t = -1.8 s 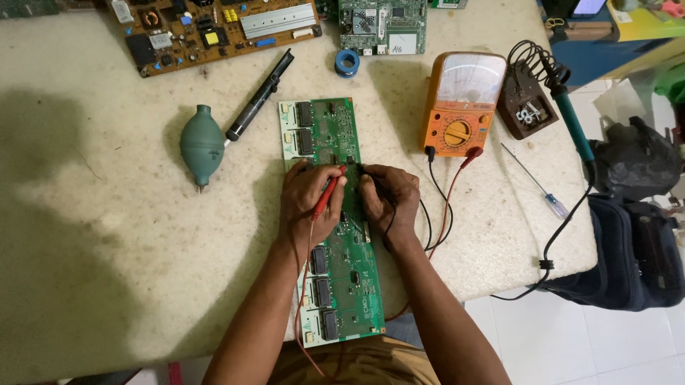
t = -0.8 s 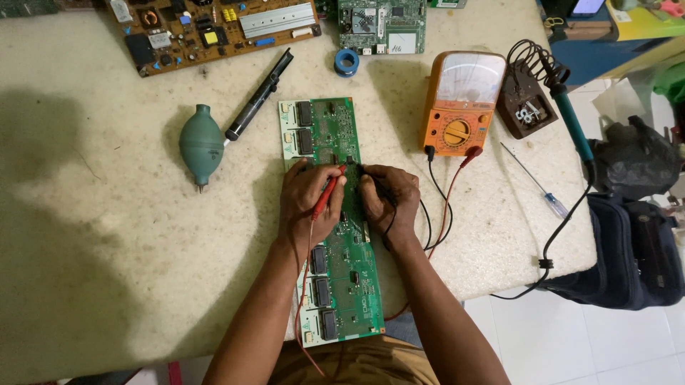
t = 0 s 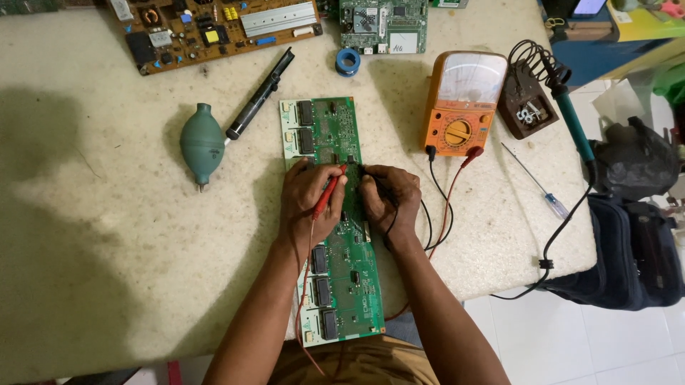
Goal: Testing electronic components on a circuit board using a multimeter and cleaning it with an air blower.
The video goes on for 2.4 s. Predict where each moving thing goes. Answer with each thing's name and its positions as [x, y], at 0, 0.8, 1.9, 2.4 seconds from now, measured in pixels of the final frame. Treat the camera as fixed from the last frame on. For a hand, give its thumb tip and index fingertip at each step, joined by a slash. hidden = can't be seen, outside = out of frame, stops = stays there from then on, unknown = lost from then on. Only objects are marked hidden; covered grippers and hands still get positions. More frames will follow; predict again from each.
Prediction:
right hand: [363, 177]/[363, 170] [363, 177]/[362, 170] [362, 178]/[363, 170] [377, 177]/[373, 172]

